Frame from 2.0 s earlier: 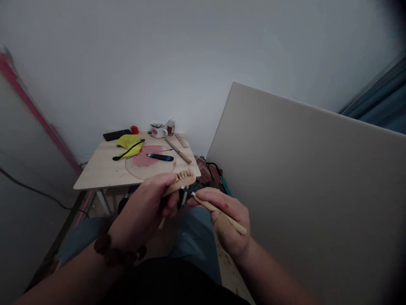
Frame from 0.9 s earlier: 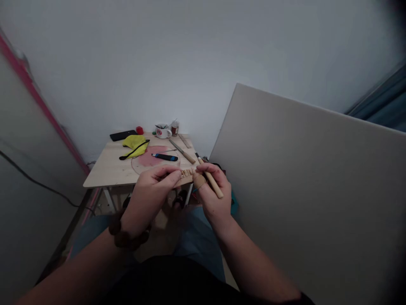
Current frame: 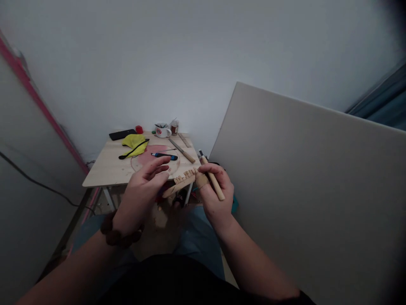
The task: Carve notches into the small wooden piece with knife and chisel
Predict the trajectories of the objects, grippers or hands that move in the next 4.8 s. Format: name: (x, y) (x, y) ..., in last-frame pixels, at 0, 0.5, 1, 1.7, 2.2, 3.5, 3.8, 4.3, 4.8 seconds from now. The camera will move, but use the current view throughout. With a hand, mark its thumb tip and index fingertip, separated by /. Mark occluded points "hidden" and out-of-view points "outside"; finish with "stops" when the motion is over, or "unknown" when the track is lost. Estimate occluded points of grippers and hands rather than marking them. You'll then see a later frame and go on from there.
small notched wooden comb: (181, 182) (180, 182) (181, 182) (178, 177) (183, 177) (188, 180) (187, 179) (193, 183) (187, 177)
wooden-handled carving chisel: (212, 176) (208, 179) (211, 179) (202, 204) (205, 205) (205, 207) (210, 212) stops
left hand: (171, 171)/(173, 162) (183, 176)/(180, 196) (185, 183)/(186, 192) (177, 179)/(180, 190) (184, 181)/(186, 193) (188, 185)/(189, 194) (186, 183)/(188, 193) (191, 186)/(194, 200) (188, 180)/(184, 201)
right hand: (199, 179)/(200, 172) (196, 186)/(195, 176) (198, 183)/(196, 174) (200, 205)/(187, 191) (205, 208)/(193, 193) (206, 212)/(194, 196) (209, 214)/(197, 198) (209, 212)/(198, 197) (206, 217)/(198, 200)

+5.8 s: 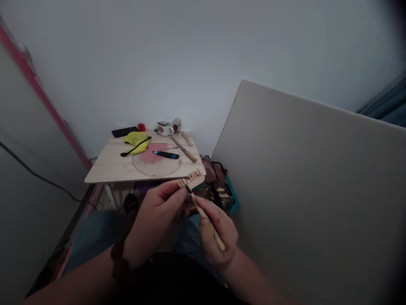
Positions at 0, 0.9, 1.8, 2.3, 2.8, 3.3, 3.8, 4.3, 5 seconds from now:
small notched wooden comb: (190, 181) (188, 179) (190, 181) (189, 181) (197, 185) (184, 178) (186, 179) stops
wooden-handled carving chisel: (205, 217) (203, 216) (210, 218) (209, 213) (204, 208) (210, 213) (203, 215) (202, 214) (224, 183)
left hand: (198, 190)/(195, 198) (190, 185)/(187, 202) (188, 186)/(184, 203) (188, 185)/(184, 203) (191, 191)/(192, 201) (184, 183)/(181, 200) (185, 184)/(181, 203) (187, 188)/(182, 204) (187, 185)/(190, 187)
right hand: (201, 222)/(195, 199) (200, 222)/(195, 199) (206, 222)/(199, 206) (206, 215)/(198, 199) (204, 212)/(195, 197) (208, 216)/(200, 200) (202, 220)/(192, 201) (199, 220)/(190, 200) (214, 187)/(217, 173)

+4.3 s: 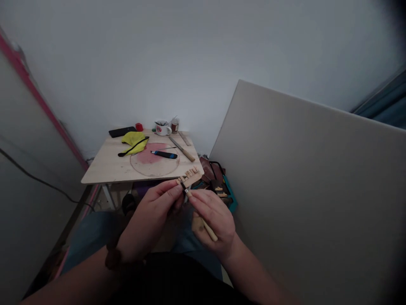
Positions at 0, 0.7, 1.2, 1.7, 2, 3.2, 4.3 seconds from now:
small notched wooden comb: (188, 180) (185, 179) (181, 179) (179, 176) (178, 177) (170, 178) (159, 169)
wooden-handled carving chisel: (199, 212) (221, 181) (199, 174) (196, 175) (195, 180) (188, 180) (179, 202)
left hand: (185, 186)/(179, 202) (185, 184)/(188, 185) unknown
right hand: (196, 218)/(187, 198) (211, 185)/(214, 171) (192, 177)/(186, 169) (187, 180)/(185, 165) (185, 181)/(182, 175) (181, 184)/(177, 179) (180, 210)/(167, 191)

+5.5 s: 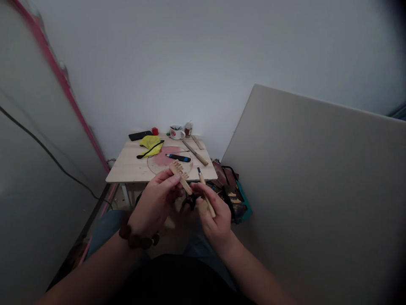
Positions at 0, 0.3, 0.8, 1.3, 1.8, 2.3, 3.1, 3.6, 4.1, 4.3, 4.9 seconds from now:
small notched wooden comb: (181, 177) (183, 177) (178, 175) (181, 174) (183, 176) (190, 179) (185, 176) (188, 180) (187, 180) (187, 181) (189, 186)
wooden-handled carving chisel: (206, 192) (204, 188) (217, 188) (201, 204) (201, 203) (205, 206) (200, 203) (204, 206) (202, 205) (204, 206) (206, 205)
left hand: (185, 174)/(182, 176) (184, 176)/(183, 175) (181, 175)/(184, 176) (182, 174)/(186, 175) (187, 178)/(191, 177) (198, 180)/(201, 178) (190, 175)/(195, 167) (193, 177)/(198, 172) (194, 178)/(199, 174) (193, 178)/(197, 174) (198, 183)/(201, 180)
right hand: (198, 201)/(195, 186) (196, 192)/(192, 185) (211, 199)/(204, 181) (199, 215)/(193, 195) (200, 210)/(195, 192) (202, 213)/(200, 195) (199, 212)/(195, 191) (202, 213)/(199, 192) (201, 215)/(198, 192) (202, 215)/(197, 193) (204, 214)/(200, 191)

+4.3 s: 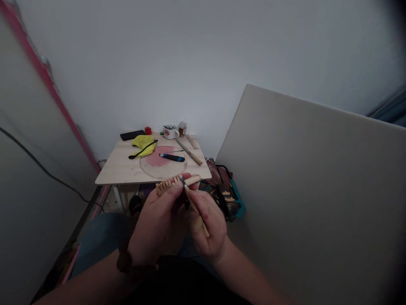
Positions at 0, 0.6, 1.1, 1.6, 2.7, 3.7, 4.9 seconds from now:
left hand: (184, 179)/(188, 174) (189, 184)/(193, 180) (189, 183)/(193, 177) (187, 180)/(189, 173) (189, 184)/(193, 179) (187, 183)/(192, 178) (177, 176)/(182, 170)

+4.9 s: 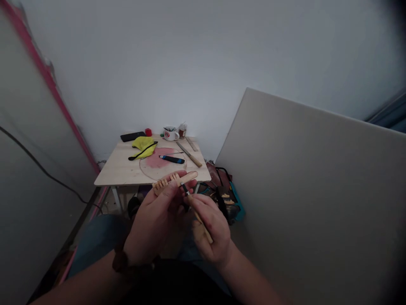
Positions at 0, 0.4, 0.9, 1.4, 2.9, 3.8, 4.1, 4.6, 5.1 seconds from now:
small notched wooden comb: (175, 181) (173, 185) (170, 184) (170, 188) (176, 190) (174, 189) (166, 186) (166, 189) (163, 187)
wooden-handled carving chisel: (197, 213) (210, 204) (202, 207) (201, 202) (205, 199) (195, 201) (195, 201) (192, 209) (193, 209)
left hand: (177, 178)/(182, 172) (183, 182)/(176, 184) (175, 178)/(177, 183) (175, 181)/(175, 189) (178, 191)/(176, 188) (176, 183)/(174, 185) (171, 177)/(172, 181) (170, 179)/(173, 186) (168, 179)/(171, 185)
right hand: (197, 224)/(192, 202) (203, 215)/(202, 197) (197, 218)/(193, 200) (194, 211)/(189, 196) (200, 206)/(191, 196) (189, 205)/(183, 203) (190, 210)/(184, 198) (191, 220)/(182, 197) (192, 219)/(184, 198)

